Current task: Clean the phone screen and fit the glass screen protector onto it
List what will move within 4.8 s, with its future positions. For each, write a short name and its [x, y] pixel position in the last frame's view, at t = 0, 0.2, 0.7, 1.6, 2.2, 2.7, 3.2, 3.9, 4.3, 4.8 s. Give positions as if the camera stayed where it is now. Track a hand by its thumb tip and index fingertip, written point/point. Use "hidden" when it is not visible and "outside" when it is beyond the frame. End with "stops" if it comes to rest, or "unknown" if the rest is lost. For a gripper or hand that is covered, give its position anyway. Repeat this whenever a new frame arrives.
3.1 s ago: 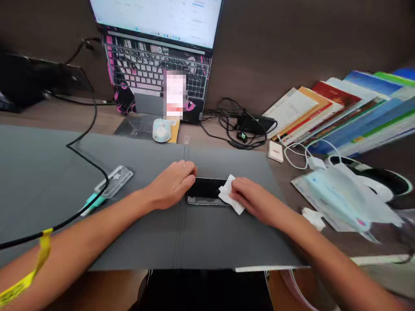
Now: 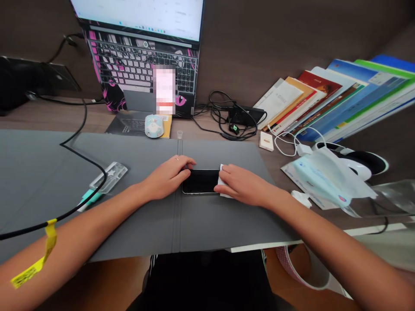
white cleaning wipe: [224, 181] [223, 182] [228, 188] [202, 192] [226, 181] [215, 180] [204, 178] [189, 179] [191, 180] [200, 192]
left hand: [189, 170]/[195, 167] [189, 169]/[195, 166] [190, 169]/[196, 167] [181, 157]/[189, 158] [191, 174]/[195, 170] [182, 168]/[186, 170] [181, 166]/[184, 169] [181, 164]/[184, 168] stops
right hand: [212, 188]/[222, 186] [211, 192]/[223, 188] [211, 185]/[223, 190] [180, 181]/[197, 182] [221, 180]/[225, 181] [216, 172]/[215, 178] [204, 169]/[204, 175] [191, 169]/[193, 175] [193, 169]/[193, 177] [199, 186]/[202, 192]

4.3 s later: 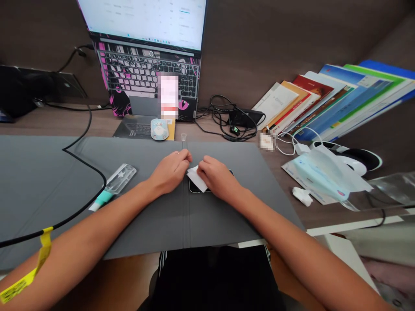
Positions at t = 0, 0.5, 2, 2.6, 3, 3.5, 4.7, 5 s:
white cleaning wipe: [198, 179] [208, 190] [208, 187] [206, 186] [210, 184] [196, 192] [207, 190] [202, 188]
right hand: [199, 169]/[199, 176] [206, 185]/[209, 190] [205, 183]/[213, 181] [203, 183]/[211, 182] [208, 180]/[215, 179] [195, 187]/[202, 187] [204, 186]/[212, 186] [200, 184]/[207, 184]

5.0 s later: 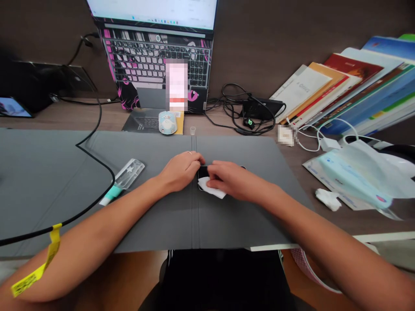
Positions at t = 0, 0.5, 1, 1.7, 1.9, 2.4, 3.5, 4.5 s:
white cleaning wipe: [211, 187] [230, 187] [209, 191] [222, 182] [208, 178] [209, 178] [203, 173] [238, 172]
right hand: [209, 183]/[217, 184] [224, 182]/[235, 183] [208, 186]/[215, 186] [219, 178]/[227, 178] [205, 175]/[213, 174] [207, 175]/[214, 174] [202, 169]/[206, 170] [230, 168]/[238, 167]

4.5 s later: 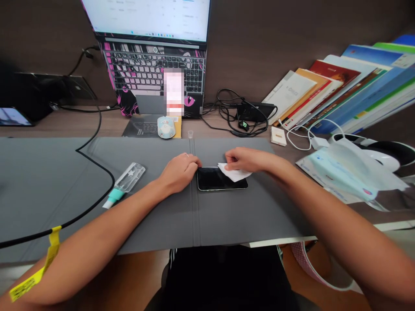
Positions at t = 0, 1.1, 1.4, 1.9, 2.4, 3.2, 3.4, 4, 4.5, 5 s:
white cleaning wipe: [234, 172] [243, 166] [247, 174] [243, 192] [216, 194] [237, 171] [240, 156] [240, 154] [236, 153] [241, 154]
left hand: [194, 163]/[200, 170] [193, 163]/[201, 164] [194, 163]/[201, 164] [193, 164]/[201, 165] [194, 163]/[201, 163] [211, 180]/[209, 168] [213, 191]/[211, 168] [212, 192]/[211, 168] [213, 192]/[212, 168] [213, 197]/[204, 170]
right hand: [227, 168]/[234, 166] [238, 168]/[247, 168] [245, 175]/[250, 176] [236, 184]/[245, 185] [211, 186]/[217, 186] [232, 165]/[237, 166] [238, 150]/[241, 152] [239, 147]/[243, 151] [224, 162]/[224, 160] [201, 196]/[205, 170]

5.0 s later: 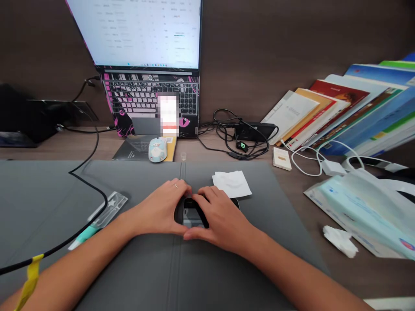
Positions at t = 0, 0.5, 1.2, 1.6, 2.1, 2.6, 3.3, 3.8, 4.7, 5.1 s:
white cleaning wipe: [232, 184] [232, 184] [232, 184] [232, 184] [232, 184] [226, 183] [225, 186] [228, 185] [232, 213] [237, 209]
clear glass screen protector: [207, 213] [207, 213] [215, 214] [216, 214] [216, 215] [215, 213] [186, 173] [187, 182] [190, 179] [190, 179]
left hand: [196, 239]/[191, 201] [191, 233]/[196, 195] [192, 234]/[195, 196] [192, 233]/[197, 196] [191, 233]/[199, 195] [193, 219]/[197, 194] [168, 166]/[178, 186] [190, 189]/[181, 174] [199, 226]/[203, 199] [198, 248]/[207, 197]
right hand: [181, 239]/[191, 201] [174, 243]/[186, 199] [173, 254]/[185, 199] [176, 252]/[186, 200] [170, 248]/[186, 199] [213, 183]/[214, 180] [219, 186]/[221, 183] [219, 186]/[217, 186] [232, 199]/[228, 204] [224, 246]/[228, 198]

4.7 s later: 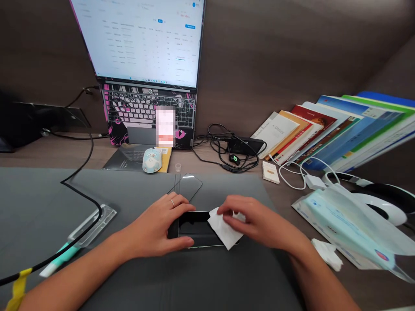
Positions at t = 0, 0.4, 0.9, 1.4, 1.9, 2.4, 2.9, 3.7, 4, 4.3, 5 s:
white cleaning wipe: [226, 225] [231, 221] [211, 230] [188, 236] [221, 223] [204, 231] [203, 216] [227, 226] [213, 215] [192, 217] [223, 229]
left hand: [193, 240]/[197, 212] [191, 266]/[201, 209] [190, 266]/[199, 200] [180, 229]/[195, 194] [175, 219]/[195, 194] [181, 222]/[197, 198] [169, 206]/[185, 177] [173, 207]/[191, 189] [175, 206]/[191, 187] [173, 205]/[190, 187] [178, 249]/[199, 197]
right hand: [226, 212]/[222, 216] [218, 263]/[222, 211] [194, 270]/[207, 215] [173, 302]/[183, 224] [189, 258]/[204, 210] [174, 288]/[187, 221] [169, 264]/[187, 204] [205, 269]/[209, 213] [186, 260]/[196, 203] [153, 269]/[176, 203] [195, 266]/[203, 216]

